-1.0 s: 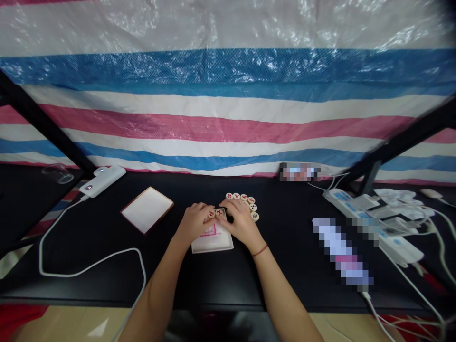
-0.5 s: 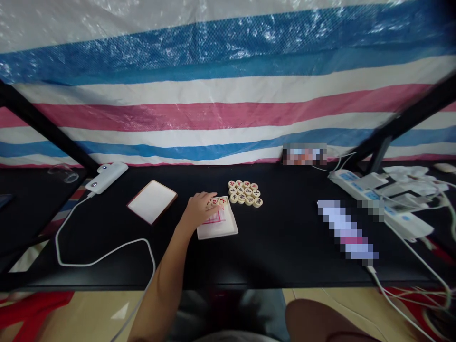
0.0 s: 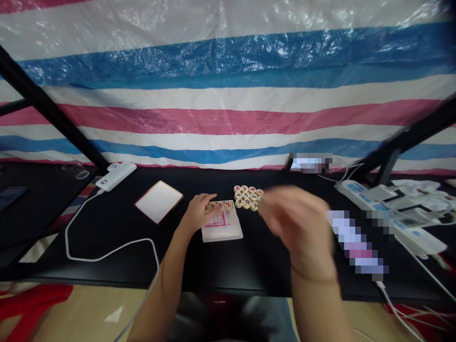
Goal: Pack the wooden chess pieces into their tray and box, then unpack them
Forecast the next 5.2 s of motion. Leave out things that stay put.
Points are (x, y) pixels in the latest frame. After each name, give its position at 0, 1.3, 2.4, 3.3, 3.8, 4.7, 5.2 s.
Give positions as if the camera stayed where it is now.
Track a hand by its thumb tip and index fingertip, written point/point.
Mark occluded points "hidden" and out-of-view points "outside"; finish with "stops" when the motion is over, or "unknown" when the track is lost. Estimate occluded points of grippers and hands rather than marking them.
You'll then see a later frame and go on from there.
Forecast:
round wooden chess piece, red character: hidden (219, 209) (209, 218) (205, 214) (205, 214) hidden hidden
left hand: (217, 208)/(217, 196) (206, 210)/(209, 202) (196, 214)/(201, 203) (199, 196)/(203, 194) (197, 199)/(199, 195) (215, 213)/(213, 211) (216, 220)/(214, 219)
right hand: (256, 191)/(250, 180) (214, 201)/(216, 199) (213, 221)/(208, 219) (242, 187)/(243, 184) (240, 183)/(240, 180) (229, 200)/(229, 197) (227, 205)/(226, 200)

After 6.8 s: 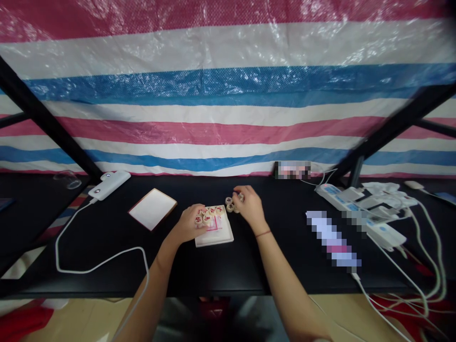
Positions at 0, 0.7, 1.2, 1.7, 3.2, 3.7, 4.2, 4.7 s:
round wooden chess piece, red character: hidden hidden (214, 207) (215, 213) (213, 217) (213, 217) hidden hidden
round wooden chess piece, red character: hidden hidden hidden hidden hidden (249, 193) (219, 211) hidden
left hand: (204, 226)/(205, 211) (207, 220)/(205, 204) (214, 210)/(217, 203) (214, 220)/(214, 222) (217, 223)/(217, 206) (216, 221)/(217, 206) (219, 215)/(222, 207) (222, 225)/(223, 227)
right hand: (235, 194)/(232, 191) (238, 190)/(240, 185) (220, 204)/(221, 197) (224, 205)/(226, 201) (245, 192)/(247, 193) (249, 193)/(247, 191) (227, 205)/(229, 203) (235, 205)/(238, 203)

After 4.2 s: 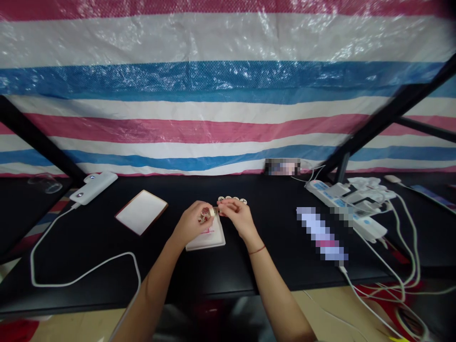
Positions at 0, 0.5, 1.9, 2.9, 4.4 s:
round wooden chess piece, black character: hidden hidden (221, 201) (211, 198) (210, 211)
left hand: (211, 216)/(214, 208) (215, 226)/(216, 228) (200, 225)/(203, 207) (203, 219)/(201, 197) (194, 234)/(196, 235)
right hand: (219, 206)/(222, 204) (227, 205)/(231, 203) (214, 223)/(211, 225) (209, 199)/(209, 190) (207, 217)/(209, 209)

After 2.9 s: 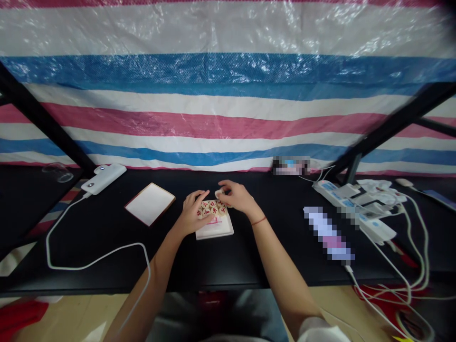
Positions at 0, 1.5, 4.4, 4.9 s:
round wooden chess piece, black character: (219, 193) (218, 206) (199, 220) (199, 220)
left hand: (211, 213)/(209, 192) (201, 227)/(203, 228) unknown
right hand: (217, 194)/(216, 185) (216, 211)/(217, 203) (241, 193)/(239, 190) (234, 190)/(237, 188)

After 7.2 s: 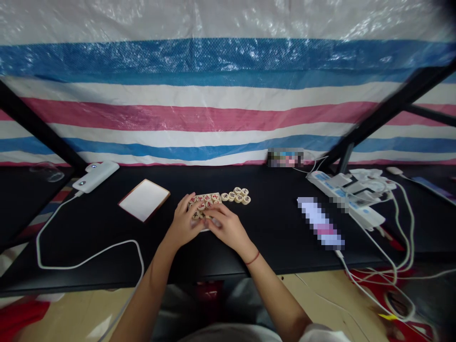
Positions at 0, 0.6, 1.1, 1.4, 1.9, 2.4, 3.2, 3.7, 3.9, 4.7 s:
round wooden chess piece, black character: hidden hidden hidden hidden hidden hidden (238, 184) (210, 196) (209, 203) (210, 212)
left hand: (202, 218)/(203, 203) (196, 218)/(201, 202) (196, 219)/(202, 202) (196, 218)/(202, 202) (200, 219)/(206, 210) (202, 219)/(205, 208) (199, 213)/(201, 201) (210, 200)/(213, 192) (210, 205)/(212, 200) (207, 217)/(212, 203)
right hand: (210, 218)/(203, 215) (208, 219)/(201, 216) (205, 218)/(201, 214) (205, 219)/(203, 213) (230, 194)/(228, 191) (235, 189)/(235, 188) (236, 186)/(235, 181) (212, 195)/(212, 189) (216, 193)/(216, 190) (221, 206)/(218, 200)

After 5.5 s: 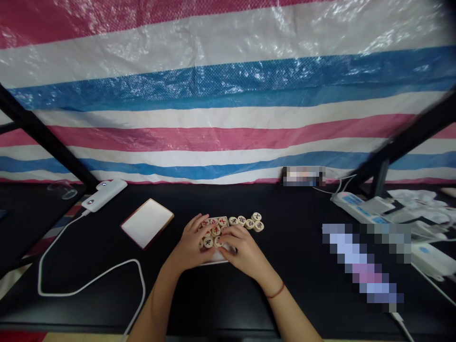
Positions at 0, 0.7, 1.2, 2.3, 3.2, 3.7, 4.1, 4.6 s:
round wooden chess piece, black character: hidden hidden hidden (253, 216) (228, 228) (237, 236) (228, 243) (229, 245)
left hand: (212, 248)/(216, 227) (211, 244)/(218, 233) (212, 244)/(218, 232) (210, 243)/(217, 232) (219, 242)/(222, 223) (212, 234)/(215, 228) (209, 232)/(211, 227) (230, 247)/(229, 246)
right hand: (221, 246)/(216, 245) (257, 208)/(253, 211) (254, 211)/(252, 215) (254, 213)/(251, 214) (230, 229)/(229, 221) (231, 241)/(233, 233) (228, 246)/(224, 246) (243, 241)/(239, 239)

